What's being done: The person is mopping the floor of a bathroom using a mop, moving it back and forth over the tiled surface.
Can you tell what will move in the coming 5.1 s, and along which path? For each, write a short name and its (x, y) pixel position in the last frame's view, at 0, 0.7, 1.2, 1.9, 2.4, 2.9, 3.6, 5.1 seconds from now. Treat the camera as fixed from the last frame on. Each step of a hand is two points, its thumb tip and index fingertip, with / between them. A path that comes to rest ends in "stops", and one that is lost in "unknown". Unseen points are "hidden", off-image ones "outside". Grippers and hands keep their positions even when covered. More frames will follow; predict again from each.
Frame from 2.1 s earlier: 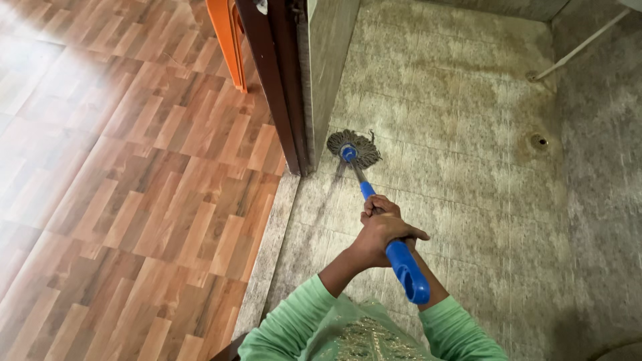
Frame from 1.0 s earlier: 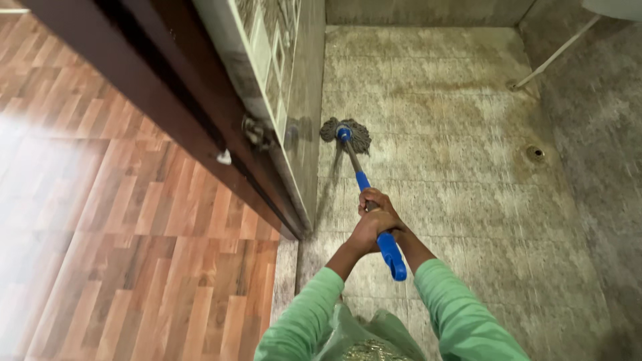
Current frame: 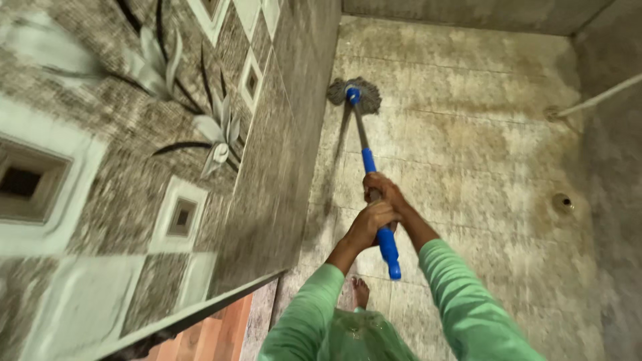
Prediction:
blue-handled string mop: (368, 160) (371, 219) outside outside outside outside (351, 196) (402, 287)
left hand: (393, 223)/(399, 219) (398, 305)/(379, 303) outside outside outside outside (378, 269)/(365, 266) outside
right hand: (367, 181)/(368, 188) (367, 246)/(363, 244) outside outside outside outside (352, 216)/(354, 223) (395, 308)/(397, 311)

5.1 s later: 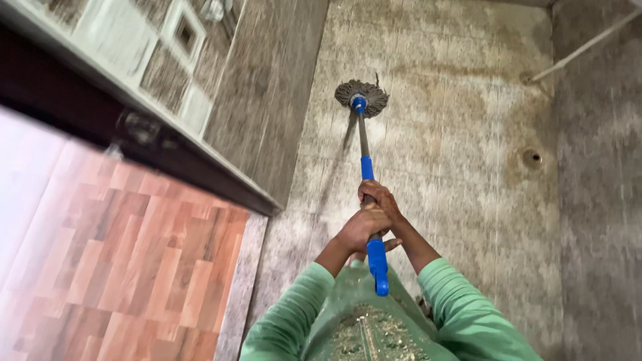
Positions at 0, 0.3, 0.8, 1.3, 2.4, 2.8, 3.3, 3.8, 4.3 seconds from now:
blue-handled string mop: (367, 168) (352, 231) (354, 217) (365, 165) (339, 243) (320, 247) (312, 247) (300, 270) (322, 208)
left hand: (398, 244)/(380, 234) (382, 325)/(364, 307) (385, 308)/(366, 298) (379, 223)/(367, 223) (365, 323)/(357, 312) (367, 334)/(346, 325) (339, 322)/(324, 313) (333, 360)/(316, 353) (355, 282)/(340, 277)
right hand: (362, 196)/(364, 199) (347, 255)/(350, 252) (348, 252)/(356, 248) (357, 194)/(358, 193) (344, 244)/(340, 253) (342, 240)/(334, 249) (318, 253)/(318, 260) (311, 273)/(312, 277) (331, 219)/(330, 227)

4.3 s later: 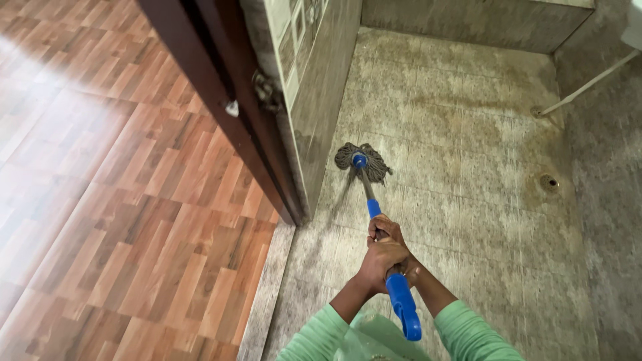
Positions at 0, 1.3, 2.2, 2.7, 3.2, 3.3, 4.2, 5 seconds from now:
blue-handled string mop: (374, 208) (331, 261) (361, 181) (337, 238) (326, 271) (333, 257) (367, 180) (356, 198)
left hand: (415, 273)/(399, 269) outside/(354, 350) (389, 238)/(379, 234) (364, 317)/(355, 308) outside/(340, 357) (368, 353)/(350, 341) (389, 237)/(381, 232) (389, 261)/(372, 256)
right hand: (379, 221)/(376, 230) (337, 280)/(343, 274) (359, 200)/(361, 205) (340, 249)/(339, 259) (324, 289)/(331, 289) (333, 277)/(341, 281) (361, 187)/(359, 195) (357, 218)/(358, 223)

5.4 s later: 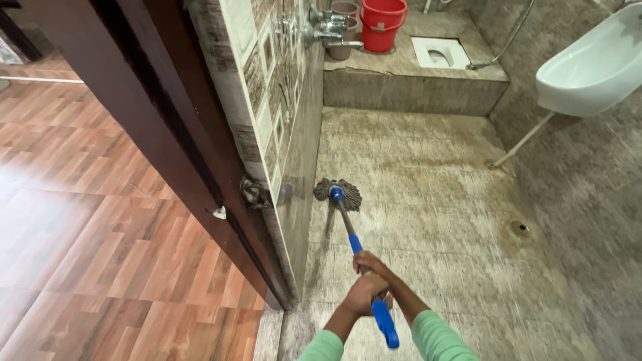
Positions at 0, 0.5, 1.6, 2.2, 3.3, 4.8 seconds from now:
blue-handled string mop: (355, 244) (349, 286) (350, 234) (343, 319) (354, 207) (359, 284)
left hand: (392, 301)/(382, 297) (390, 360)/(386, 355) (385, 270)/(373, 267) outside (379, 243)/(369, 241) (392, 345)/(376, 341)
right hand: (354, 258)/(351, 261) (353, 303)/(352, 314) (351, 251)/(351, 251) (347, 337)/(345, 340) (351, 235)/(355, 232) (360, 314)/(357, 306)

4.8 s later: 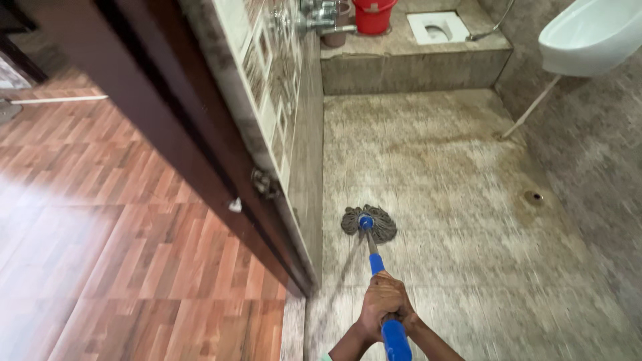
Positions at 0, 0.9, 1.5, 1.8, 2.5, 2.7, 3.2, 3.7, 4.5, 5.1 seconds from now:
blue-handled string mop: (376, 264) (385, 198) (412, 271) (407, 232) (400, 190) (407, 215) (433, 288) (434, 210) (449, 196) (481, 294)
left hand: (414, 321)/(397, 317) (400, 221)/(394, 223) (448, 320)/(437, 326) (439, 274)/(428, 276) (412, 221)/(408, 223) (426, 247)/(419, 252) outside/(477, 351) (487, 239)/(469, 240) (491, 234)/(485, 219) outside
right hand: (378, 294)/(374, 287) (374, 214)/(375, 217) (405, 295)/(405, 295) (400, 262)/(404, 261) (386, 216)/(384, 218) (394, 241)/(392, 244) (434, 325)/(427, 311) (429, 241)/(428, 240) (439, 211)/(435, 217) (474, 318)/(477, 323)

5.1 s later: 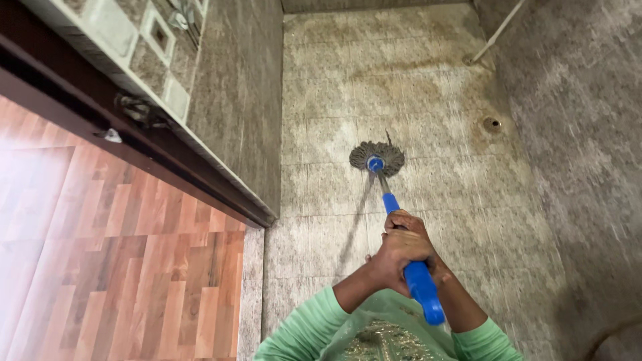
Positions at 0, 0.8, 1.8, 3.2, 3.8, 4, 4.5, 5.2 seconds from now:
blue-handled string mop: (390, 203) (414, 78) (437, 185) (490, 126) (495, 181) (500, 146) (517, 78) (488, 145)
left hand: (438, 283)/(426, 270) (439, 115)/(433, 108) (487, 255)/(472, 247) (546, 184)/(536, 170) (554, 272)/(544, 259) (553, 223)/(541, 214) (551, 126)/(544, 119) (531, 201)/(523, 190)
right hand: (390, 225)/(393, 229) (405, 110)/(406, 112) (425, 218)/(430, 219) (480, 145)/(475, 152) (475, 208)/(487, 211) (481, 176)/(490, 178) (498, 110)/(502, 111) (479, 161)/(469, 170)

